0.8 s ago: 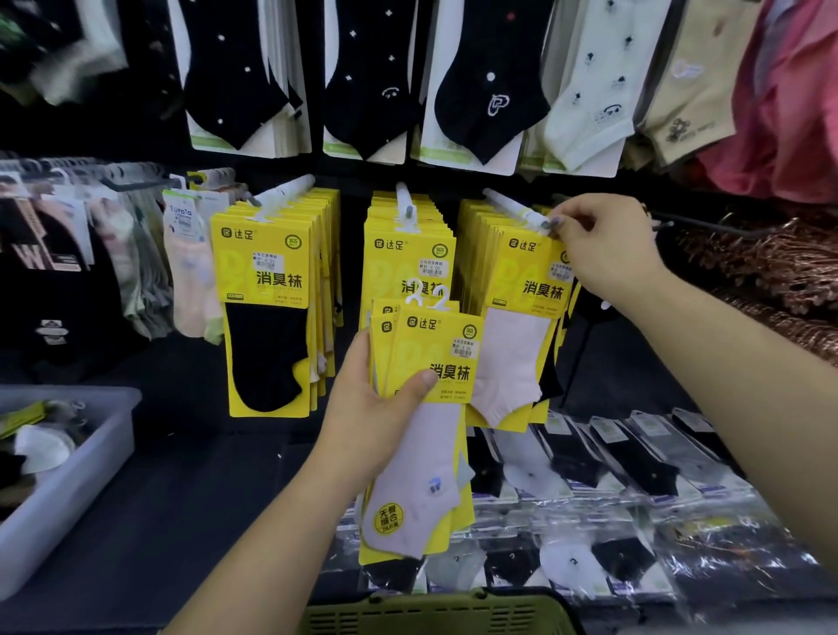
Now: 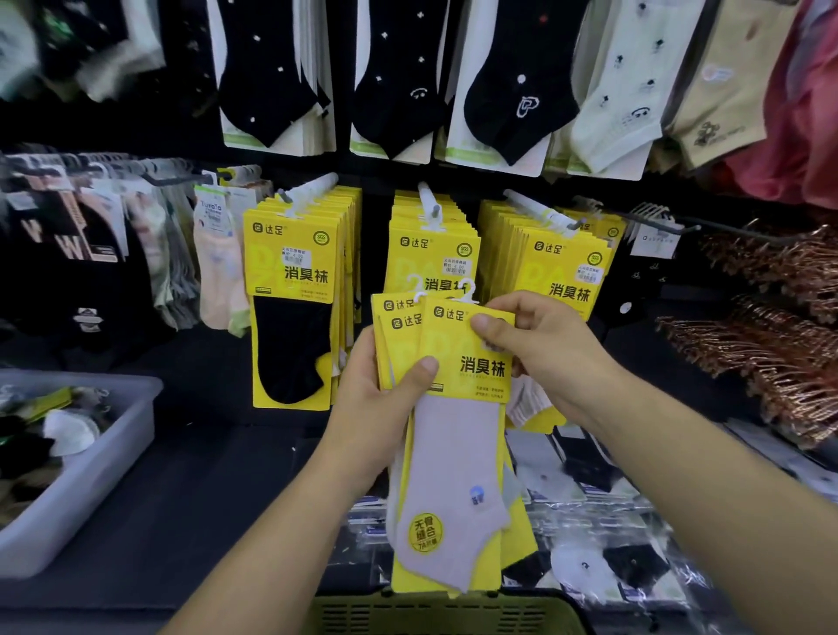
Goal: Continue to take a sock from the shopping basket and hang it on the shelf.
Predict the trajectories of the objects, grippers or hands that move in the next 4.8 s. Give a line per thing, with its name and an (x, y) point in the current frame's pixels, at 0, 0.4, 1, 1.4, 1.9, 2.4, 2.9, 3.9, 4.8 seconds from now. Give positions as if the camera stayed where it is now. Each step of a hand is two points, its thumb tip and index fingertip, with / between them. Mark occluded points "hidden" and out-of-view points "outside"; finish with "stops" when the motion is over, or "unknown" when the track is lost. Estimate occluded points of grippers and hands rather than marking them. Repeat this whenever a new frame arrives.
lavender socks with blue motif on yellow card: (454, 443) (443, 356) (435, 330) (440, 307) stops
gray socks with red motif on yellow card: (461, 439) (392, 422) (357, 420) (373, 426) (438, 423) (496, 412) (557, 331) (561, 326) hidden
white socks with butterfly on yellow card: (403, 432) (357, 414) (312, 413) (317, 419) (360, 421) (426, 414) (445, 406) (542, 377) (549, 340)
left hand: (433, 358)/(415, 326) (376, 345)/(374, 322) (336, 345)/(334, 322) (350, 352)/(347, 327) (387, 368)/(369, 340) (452, 361)/(444, 333) (449, 352)/(456, 324) (539, 333)/(543, 321) (548, 301)/(511, 289)
right hand: (472, 319)/(478, 316) (468, 234)/(473, 240) (454, 235)/(471, 231) (418, 270)/(437, 288) (442, 310)/(446, 309) (522, 289)/(521, 300) (597, 220)/(583, 237) (588, 261)/(587, 276) (562, 326)/(569, 296)

